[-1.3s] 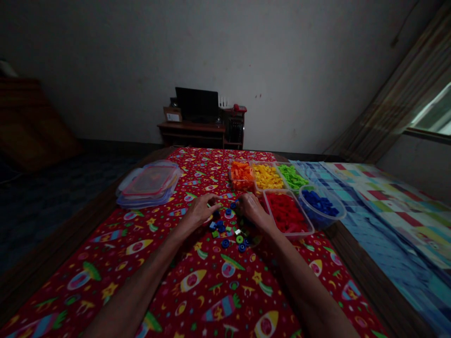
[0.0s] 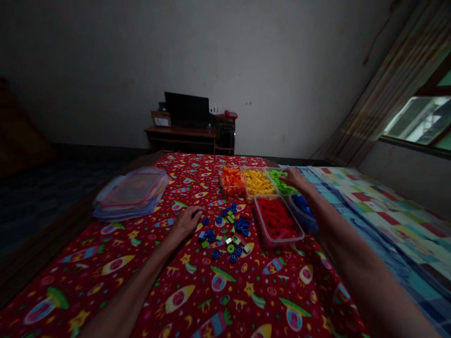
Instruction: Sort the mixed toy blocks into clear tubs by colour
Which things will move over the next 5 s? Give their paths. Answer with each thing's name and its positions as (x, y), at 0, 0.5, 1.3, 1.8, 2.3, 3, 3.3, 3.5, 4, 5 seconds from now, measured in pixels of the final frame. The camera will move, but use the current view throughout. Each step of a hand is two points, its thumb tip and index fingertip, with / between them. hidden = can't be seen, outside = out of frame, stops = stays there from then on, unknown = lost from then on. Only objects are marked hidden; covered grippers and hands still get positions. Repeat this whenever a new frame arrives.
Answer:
bunch of blue blocks: hidden hidden (218, 216) (288, 190) hidden hidden hidden hidden hidden hidden
bunch of blue blocks: hidden hidden hidden hidden hidden (226, 212) (224, 213) (213, 210) (224, 210) hidden
left hand: (202, 212)/(205, 213) (208, 223)/(210, 221) (215, 215)/(213, 206) (212, 211)/(214, 213) (210, 212)/(213, 213) (219, 226)/(220, 224) (216, 221)/(216, 214) (215, 214)/(209, 205) (216, 211)/(214, 209) (204, 211)/(208, 208)
right hand: (281, 177)/(282, 172) (238, 202)/(233, 206) (216, 221)/(207, 215) (286, 193)/(281, 188) (289, 189)/(284, 187) (239, 213)/(231, 210) (231, 210)/(224, 205) (216, 214)/(210, 209) (229, 211)/(223, 206) (214, 220)/(217, 213)

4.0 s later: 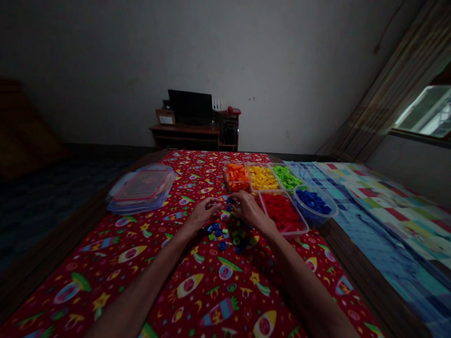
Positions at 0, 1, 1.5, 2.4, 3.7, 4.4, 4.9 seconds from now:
left hand: (222, 205)/(219, 204) (209, 205)/(213, 203) (210, 206)/(214, 206) (211, 208)/(215, 208) (224, 221)/(229, 218) (217, 219)/(220, 216) (216, 226)/(218, 223)
right hand: (234, 205)/(228, 200) (220, 214)/(222, 208) unknown

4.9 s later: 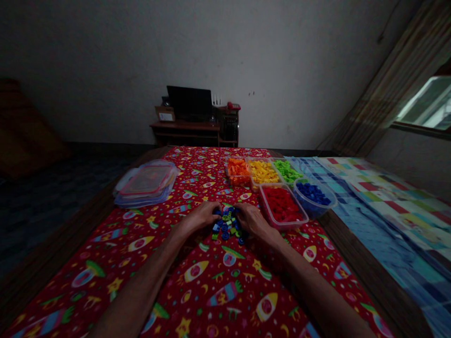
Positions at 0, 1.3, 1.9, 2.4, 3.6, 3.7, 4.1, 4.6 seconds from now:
handful of blue blocks: (236, 212) (231, 208) (238, 207) (317, 182) hidden hidden hidden hidden
left hand: (219, 217)/(221, 215) (234, 202)/(237, 201) (232, 198)/(228, 193) (229, 199)/(230, 193) (232, 222)/(234, 209) (231, 221)/(232, 208) (218, 214)/(218, 213) (218, 212)/(219, 205)
right hand: (239, 215)/(232, 210) (232, 215)/(228, 203) (237, 213)/(234, 207) (310, 183)/(311, 177) (248, 220)/(241, 215) (248, 217)/(241, 212) (238, 211)/(234, 211) (236, 207)/(232, 207)

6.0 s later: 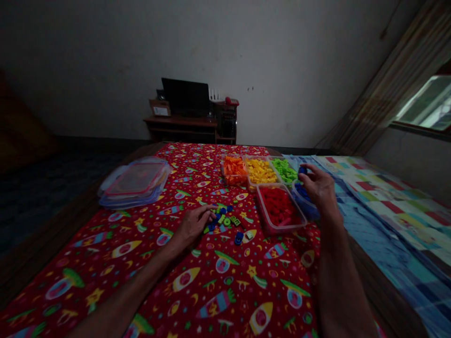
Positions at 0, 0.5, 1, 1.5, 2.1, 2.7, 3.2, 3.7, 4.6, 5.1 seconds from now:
bunch of blue blocks: (303, 171) (322, 177) hidden hidden hidden hidden hidden hidden hidden hidden
blue toy block: hidden hidden hidden hidden hidden (222, 201) (238, 190) hidden hidden hidden
bunch of blue blocks: hidden hidden hidden hidden hidden hidden (216, 201) (213, 205) (216, 217) (215, 215)
left hand: (211, 212)/(217, 210) (214, 216)/(219, 214) (215, 219)/(215, 217) (210, 209)/(212, 208) (214, 208)/(218, 205) (222, 204)/(224, 199) (219, 205)/(220, 201) (215, 207)/(216, 206) (214, 218)/(217, 216) (217, 216)/(216, 217)
right hand: (299, 175)/(298, 167) (325, 174)/(320, 169) (244, 207)/(235, 200) (233, 213)/(226, 213) (225, 210)/(225, 211) (220, 206)/(219, 202) (240, 188)/(238, 195) (318, 178)/(314, 181) (230, 216)/(227, 217) (229, 212)/(227, 211)

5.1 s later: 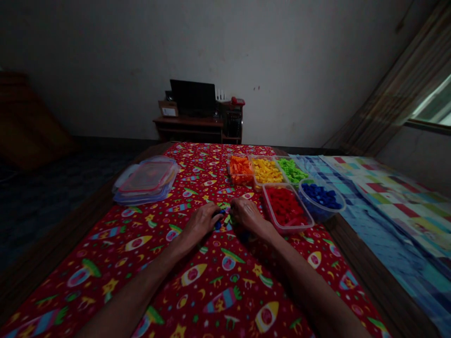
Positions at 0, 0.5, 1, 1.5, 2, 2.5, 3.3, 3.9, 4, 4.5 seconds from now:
bunch of blue blocks: (221, 213) (223, 208) (241, 195) (258, 183) (318, 184) hidden hidden hidden hidden hidden
bunch of green blocks: hidden hidden hidden (228, 210) (228, 210) (228, 210) (227, 206) (227, 207) (237, 204) (295, 162)
left hand: (223, 214)/(222, 215) (228, 207)/(228, 211) (226, 206)/(226, 201) (219, 200)/(221, 197) (209, 203)/(214, 199) (219, 212)/(223, 202) (227, 208)/(226, 201) (232, 210)/(230, 204) (228, 206)/(227, 201) (218, 202)/(220, 204)
right hand: (235, 210)/(233, 210) (228, 218)/(218, 214) (227, 219)/(217, 213) (259, 188)/(253, 184) (312, 184)/(311, 177) (322, 184)/(318, 177) (228, 223)/(225, 200) (231, 218)/(227, 216) (240, 206)/(236, 206) (292, 165)/(291, 161)

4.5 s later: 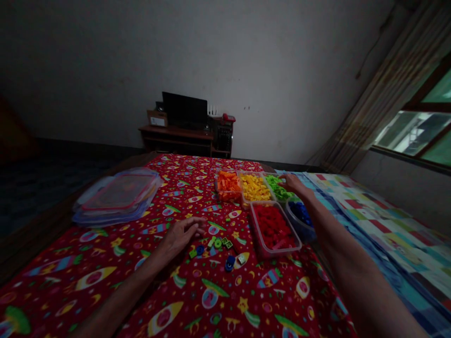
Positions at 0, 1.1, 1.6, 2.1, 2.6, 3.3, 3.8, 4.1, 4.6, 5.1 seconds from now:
small green block: (193, 253) (195, 249) (210, 229) (243, 204) hidden hidden hidden hidden hidden hidden
small blue block: (200, 250) (200, 250) (200, 250) (200, 250) (200, 250) (200, 250) (200, 250) (202, 248) (205, 241) hidden
left hand: (203, 223)/(206, 224) (193, 252)/(193, 254) (212, 232)/(212, 230) (200, 229)/(205, 230) (197, 230)/(202, 231) (198, 230)/(203, 232) (201, 231)/(205, 233) (203, 255)/(207, 247) (205, 247)/(209, 242) (214, 251)/(216, 243)
right hand: (280, 183)/(279, 179) (216, 252)/(213, 251) (210, 230)/(210, 229) (243, 204)/(242, 204) (288, 182)/(286, 181) (234, 216)/(227, 216) (231, 230)/(225, 228) (229, 231)/(226, 233) (229, 241)/(226, 243) (231, 235)/(229, 241)

